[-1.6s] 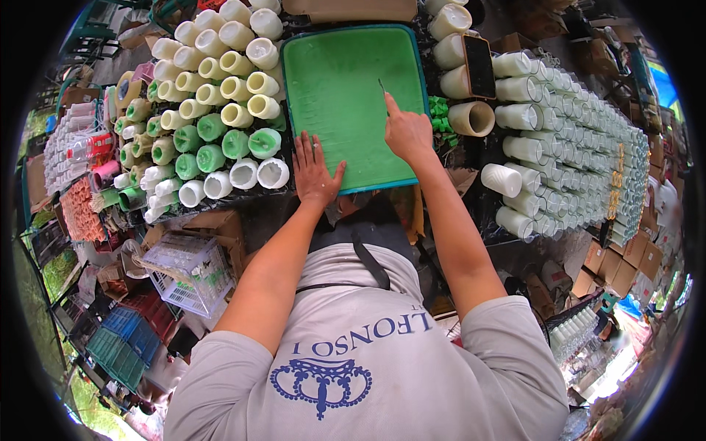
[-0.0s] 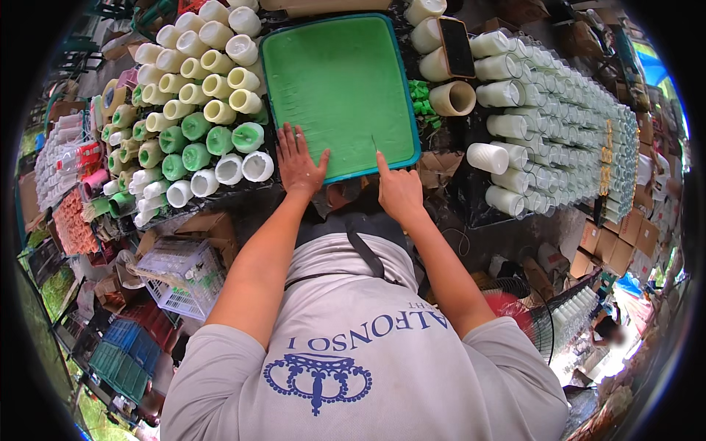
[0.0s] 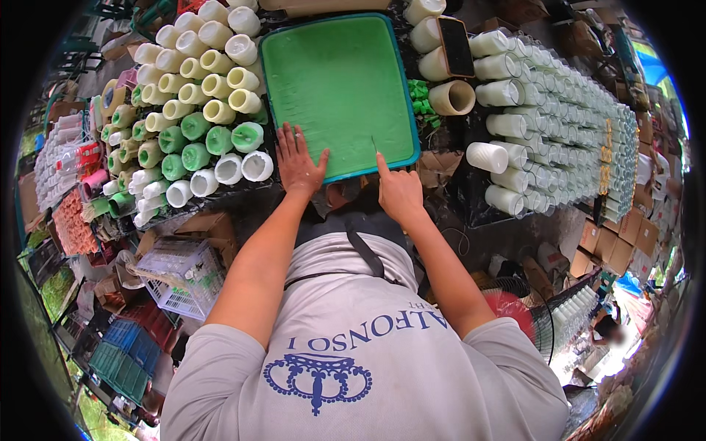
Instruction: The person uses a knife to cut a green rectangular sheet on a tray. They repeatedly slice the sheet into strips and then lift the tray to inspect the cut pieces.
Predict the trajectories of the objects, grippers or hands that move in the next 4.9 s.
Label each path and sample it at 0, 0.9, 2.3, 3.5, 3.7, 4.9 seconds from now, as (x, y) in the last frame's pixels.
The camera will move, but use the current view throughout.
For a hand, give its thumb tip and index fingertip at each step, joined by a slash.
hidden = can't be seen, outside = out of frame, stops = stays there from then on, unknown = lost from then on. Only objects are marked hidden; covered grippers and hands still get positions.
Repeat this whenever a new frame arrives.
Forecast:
knife with dark handle: (378, 153) (384, 169) (378, 80) (388, 144) (391, 157) (392, 85)
right hand: (385, 182)/(381, 155) (397, 189)/(394, 181) (383, 103)/(380, 77) (396, 177)/(392, 145) (399, 193)/(395, 158) (399, 112)/(396, 85)

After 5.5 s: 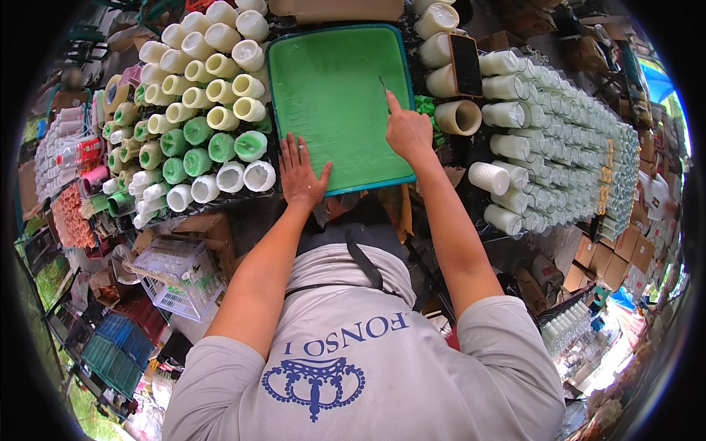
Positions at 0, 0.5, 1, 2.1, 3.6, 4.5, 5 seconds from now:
knife with dark handle: (388, 95) (386, 98) (392, 129) (400, 182) (397, 92) (397, 94) (400, 117)
right hand: (393, 120)/(390, 93) (393, 126)/(388, 98) (397, 160)/(394, 130) (407, 211)/(402, 183) (403, 120)/(401, 94) (401, 120)/(400, 94) (405, 145)/(404, 117)

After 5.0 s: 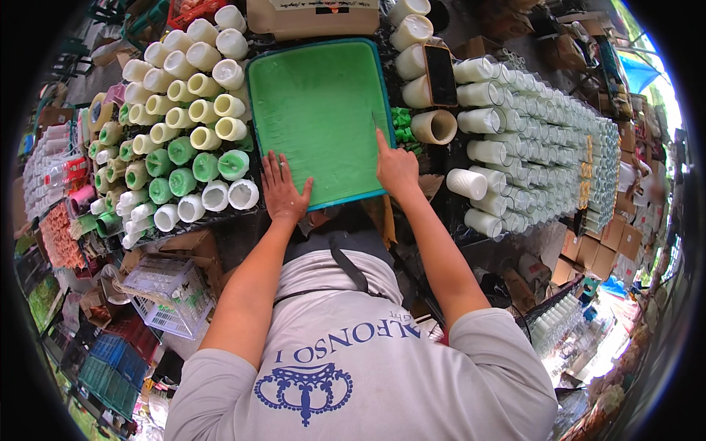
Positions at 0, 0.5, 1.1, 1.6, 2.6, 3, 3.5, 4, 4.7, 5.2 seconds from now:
knife with dark handle: (377, 129) (383, 162) (387, 189) (390, 193) (380, 106) (379, 106) (379, 108) (383, 134) (389, 168) (391, 185)
right hand: (383, 157)/(381, 130) (388, 191)/(386, 163) (396, 222)/(391, 189) (402, 215)/(400, 204) (385, 130)/(385, 105) (386, 131)/(385, 105) (383, 137)/(383, 108) (388, 166)/(386, 136) (391, 199)/(392, 171) (397, 220)/(396, 188)

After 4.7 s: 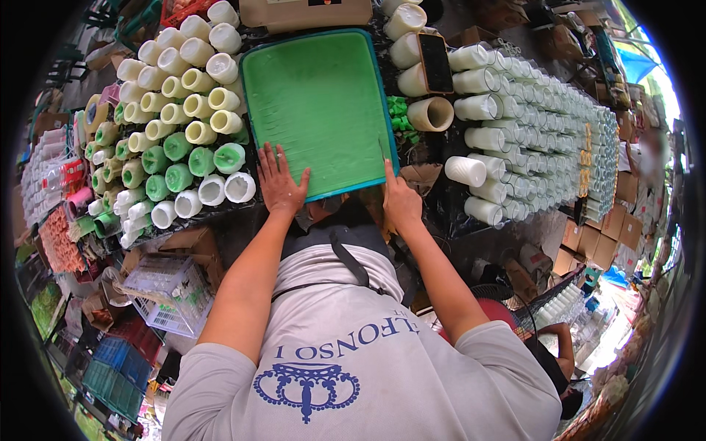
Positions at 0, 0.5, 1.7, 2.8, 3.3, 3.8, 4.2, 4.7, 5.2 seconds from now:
knife with dark handle: (386, 158) (389, 175) (395, 183) (379, 95) (385, 95) (387, 155) (383, 155) (389, 177) (381, 177)
right hand: (389, 189)/(390, 160) (396, 209)/(394, 177) (410, 199)/(402, 185) (383, 120)/(385, 95) (388, 121)/(390, 94) (387, 175)/(391, 163) (389, 158)/(379, 166) (391, 183)/(386, 177) (385, 188)/(378, 175)

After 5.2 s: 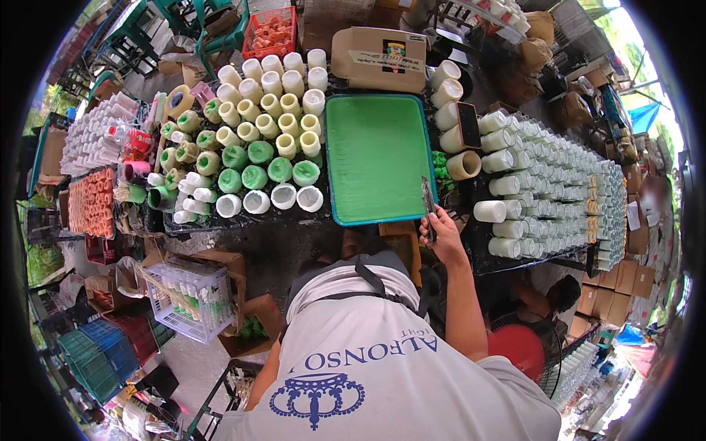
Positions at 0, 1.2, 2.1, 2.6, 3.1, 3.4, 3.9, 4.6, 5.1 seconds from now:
teal tray with green sheet: (379, 158) (379, 158) (382, 159) (387, 158) (424, 152) (458, 156) (427, 132) (387, 160) (376, 150)
knife with dark handle: (428, 205) (437, 222) (401, 234) (401, 238) (489, 246) (556, 193) (478, 59) (378, 83) (376, 97)
left hand: (294, 315)/(293, 315) (370, 205)/(360, 176) (369, 100)/(359, 93) (379, 94)/(368, 95) (392, 69)/(382, 81) (372, 107)/(369, 132) (386, 202)/(391, 206) (381, 226)/(387, 232) (376, 210)/(381, 217)
right hand: (430, 213)/(425, 205) (430, 233)/(433, 228) (391, 226)/(391, 226) (389, 229)/(390, 226) (476, 236)/(476, 227) (550, 175)/(540, 171) (469, 59)/(461, 59) (378, 91)/(377, 91) (378, 103)/(374, 97)

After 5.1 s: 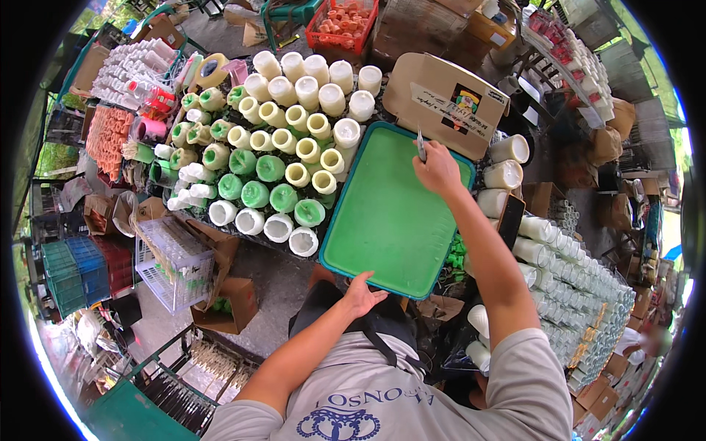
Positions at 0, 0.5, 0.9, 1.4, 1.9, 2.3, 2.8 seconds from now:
teal tray with green sheet: (397, 209) (399, 210) (401, 210) (395, 214) (393, 212) (399, 211) (414, 218)
knife with dark handle: (421, 148) (447, 274) (453, 256) (455, 257) (455, 257) (455, 257) hidden
left hand: (372, 270)/(377, 273) (336, 270)/(332, 273) (309, 250)/(313, 255) (317, 255)/(320, 262) (318, 255)/(321, 258) (323, 259)/(326, 266) (341, 246)/(349, 234)
right hand: (420, 159)/(419, 147) (437, 278)/(438, 280) (442, 278)/(455, 270) (420, 293)/(421, 293) (423, 288)/(424, 288) (428, 287)/(428, 287) (361, 267)/(376, 238)

